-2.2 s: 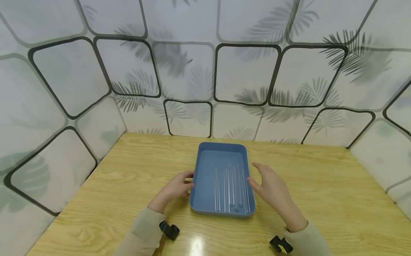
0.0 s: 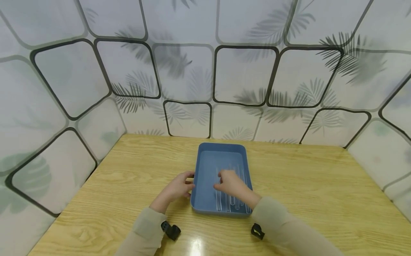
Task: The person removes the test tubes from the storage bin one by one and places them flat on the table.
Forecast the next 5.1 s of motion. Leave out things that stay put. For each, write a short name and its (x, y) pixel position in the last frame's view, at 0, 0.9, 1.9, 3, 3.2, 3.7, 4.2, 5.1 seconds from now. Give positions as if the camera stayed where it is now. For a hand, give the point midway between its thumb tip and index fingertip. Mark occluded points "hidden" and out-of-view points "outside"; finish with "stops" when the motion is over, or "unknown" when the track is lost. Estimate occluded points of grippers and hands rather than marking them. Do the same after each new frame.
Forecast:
clear glass test tube: (218, 190) (217, 190) (217, 190) (219, 187) (222, 184) (232, 183) (244, 181) (260, 181)
right hand: (215, 181) (216, 190) (214, 187) (216, 180) (219, 178) (228, 175) (240, 173) (259, 174)

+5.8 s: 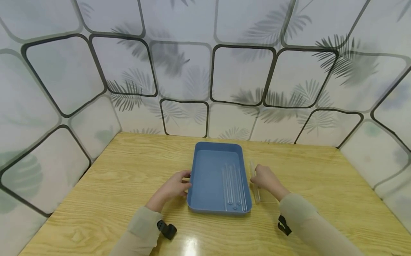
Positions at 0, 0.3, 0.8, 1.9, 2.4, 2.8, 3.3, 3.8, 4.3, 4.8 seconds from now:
right hand: (255, 178) (254, 178) (253, 178) (253, 180) (254, 181) (254, 181) (254, 180) (255, 174) (249, 171) (240, 169)

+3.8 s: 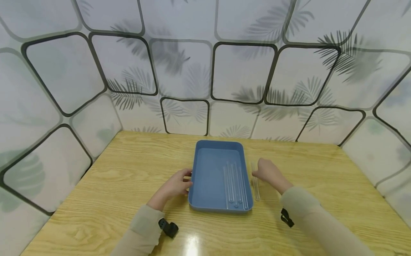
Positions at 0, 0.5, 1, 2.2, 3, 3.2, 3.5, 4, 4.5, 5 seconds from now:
right hand: (256, 172) (250, 169) (241, 168) (224, 174) (223, 176) (221, 179) (220, 182) (217, 182) (214, 185) (213, 185)

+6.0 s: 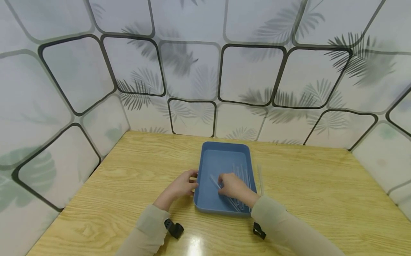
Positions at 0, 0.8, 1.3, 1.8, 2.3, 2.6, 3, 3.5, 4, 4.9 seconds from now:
clear glass test tube: (225, 193) (224, 186) (225, 183) (232, 177) (244, 176) (251, 176) (261, 178) (268, 182) (268, 182) (269, 185)
right hand: (218, 188) (219, 180) (221, 176) (228, 168) (241, 167) (248, 168) (259, 172) (265, 173) (266, 173) (267, 177)

